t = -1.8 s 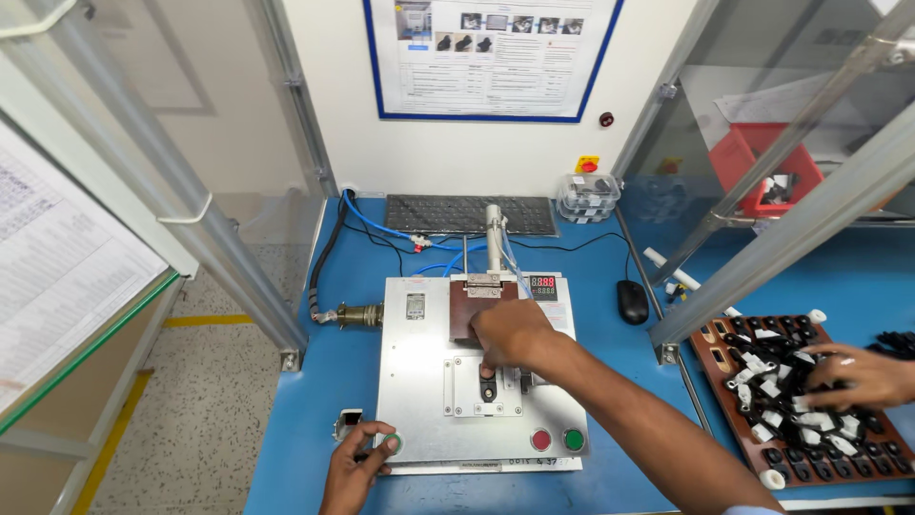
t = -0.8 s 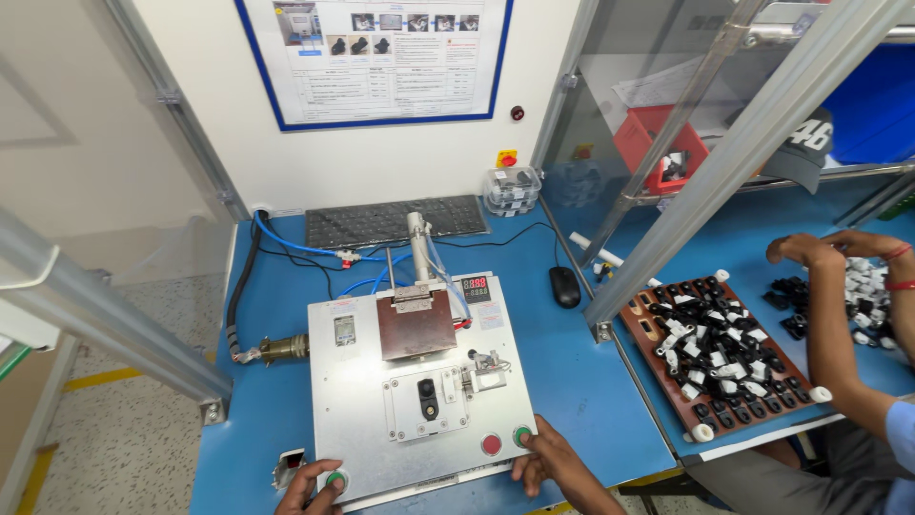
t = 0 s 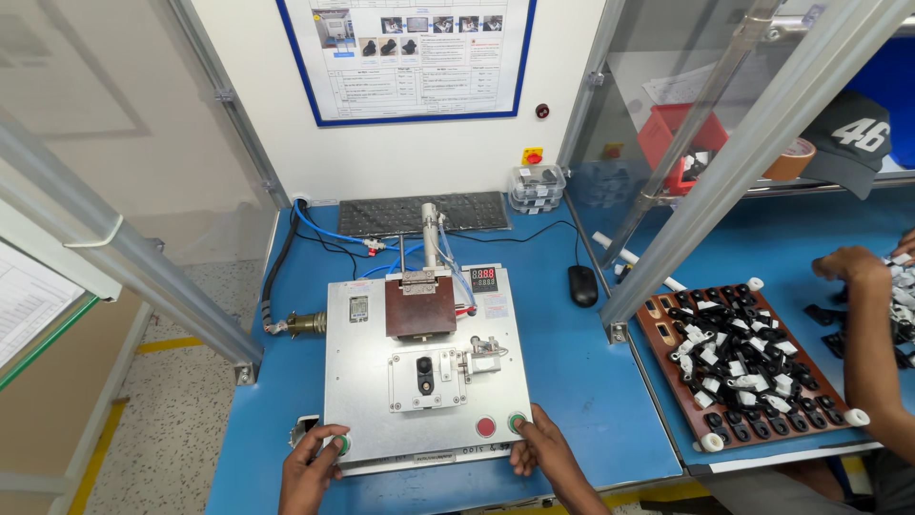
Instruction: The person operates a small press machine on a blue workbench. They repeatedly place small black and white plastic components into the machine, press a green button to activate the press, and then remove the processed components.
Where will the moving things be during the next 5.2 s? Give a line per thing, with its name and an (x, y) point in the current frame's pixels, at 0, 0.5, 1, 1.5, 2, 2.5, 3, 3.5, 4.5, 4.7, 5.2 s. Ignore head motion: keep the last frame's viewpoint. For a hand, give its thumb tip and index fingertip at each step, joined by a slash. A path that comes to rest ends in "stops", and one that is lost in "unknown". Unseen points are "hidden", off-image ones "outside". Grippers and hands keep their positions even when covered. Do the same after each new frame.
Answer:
black and white plastic component: (425, 375) (439, 390) (439, 360) (352, 386) (339, 424) (264, 483) outside outside (314, 442) (327, 413) (327, 406)
black and white plastic component: hidden hidden hidden (298, 452) (290, 466) outside outside outside hidden hidden hidden
left hand: (340, 441)/(345, 434) (456, 393)/(443, 367) (452, 367)/(438, 353) (351, 408)/(326, 394) (332, 438)/(311, 416) (247, 508)/(222, 488) outside outside (328, 417)/(327, 406) (319, 417)/(323, 412) (318, 414)/(322, 412)
right hand: (519, 421)/(512, 420) (494, 439)/(516, 426) (493, 424)/(524, 418) (481, 416)/(519, 409) (481, 464)/(484, 462) (281, 501)/(260, 506) outside outside (541, 504)/(539, 507) (570, 469)/(566, 465) (593, 426)/(610, 418)

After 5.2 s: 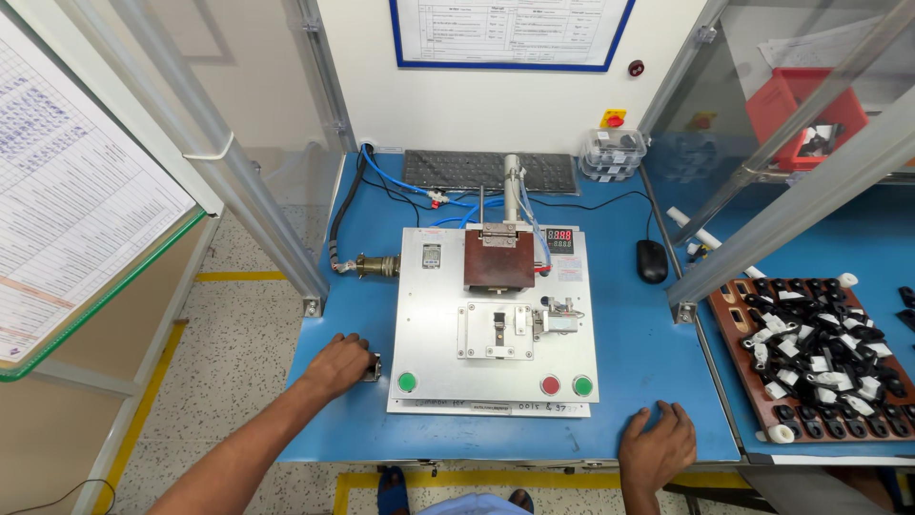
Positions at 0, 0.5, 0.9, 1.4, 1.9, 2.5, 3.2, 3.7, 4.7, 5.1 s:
black and white plastic component: (372, 365) hidden hidden hidden hidden hidden (372, 378) (366, 392) (526, 334) (512, 339)
left hand: (364, 371)/(367, 369) (364, 388)/(371, 376) (361, 379)/(364, 376) (360, 380)/(361, 381) (365, 373)/(366, 378) (362, 372)/(365, 365) (378, 369)/(373, 366) (363, 379)/(372, 386) (437, 393)/(423, 383) (411, 386)/(428, 390)
right hand: (646, 412)/(666, 406) (651, 405)/(671, 400) (650, 405)/(668, 401) (651, 404)/(669, 400) (651, 402)/(671, 397) (650, 404)/(671, 398) (658, 405)/(678, 395) (608, 462)/(599, 455) (523, 344)/(520, 321) (510, 338)/(520, 319)

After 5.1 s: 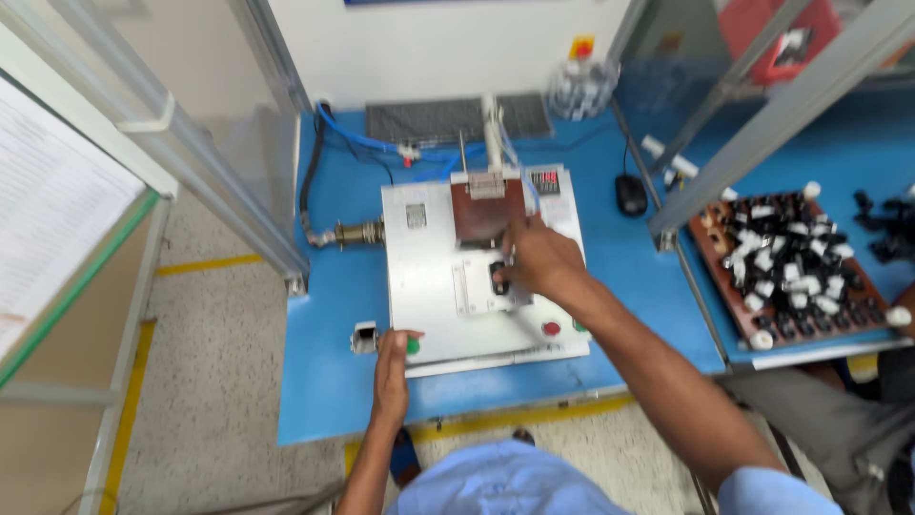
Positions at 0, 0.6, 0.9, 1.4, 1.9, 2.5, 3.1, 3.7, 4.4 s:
left hand: (402, 335)/(420, 338) (418, 342)/(417, 340) (421, 338)/(412, 347) (402, 341)/(410, 338) (405, 345)/(409, 337) (416, 339)/(411, 318) (505, 241)/(501, 235) (491, 267)/(485, 239) (470, 315)/(453, 299)
right hand: (498, 276)/(507, 255) (499, 283)/(504, 266) (492, 281)/(499, 268) (578, 306)/(582, 280) (578, 322)/(568, 323) (582, 323)/(571, 325) (572, 337)/(569, 327) stops

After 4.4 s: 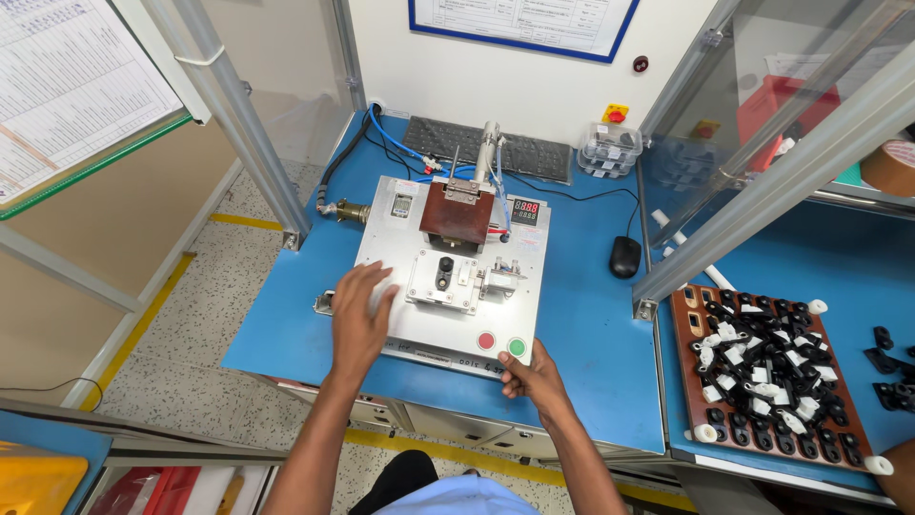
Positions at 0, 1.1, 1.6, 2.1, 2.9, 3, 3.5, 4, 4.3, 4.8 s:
black and white plastic component: (443, 273) (443, 273) (446, 270) (448, 246) (413, 260) (410, 261) (393, 264) (402, 262) (399, 263) (376, 260)
left hand: (395, 291)/(387, 273) (372, 295)/(358, 271) (451, 272)/(438, 251) (440, 256)/(427, 234) (399, 269)/(379, 245) (395, 268)/(375, 245) (359, 248)/(379, 230) (364, 252)/(384, 227) (361, 256)/(377, 227) (333, 248)/(358, 226)
right hand: (500, 353)/(507, 347) (507, 344)/(509, 350) (489, 337)/(511, 344) (483, 345)/(516, 343) stops

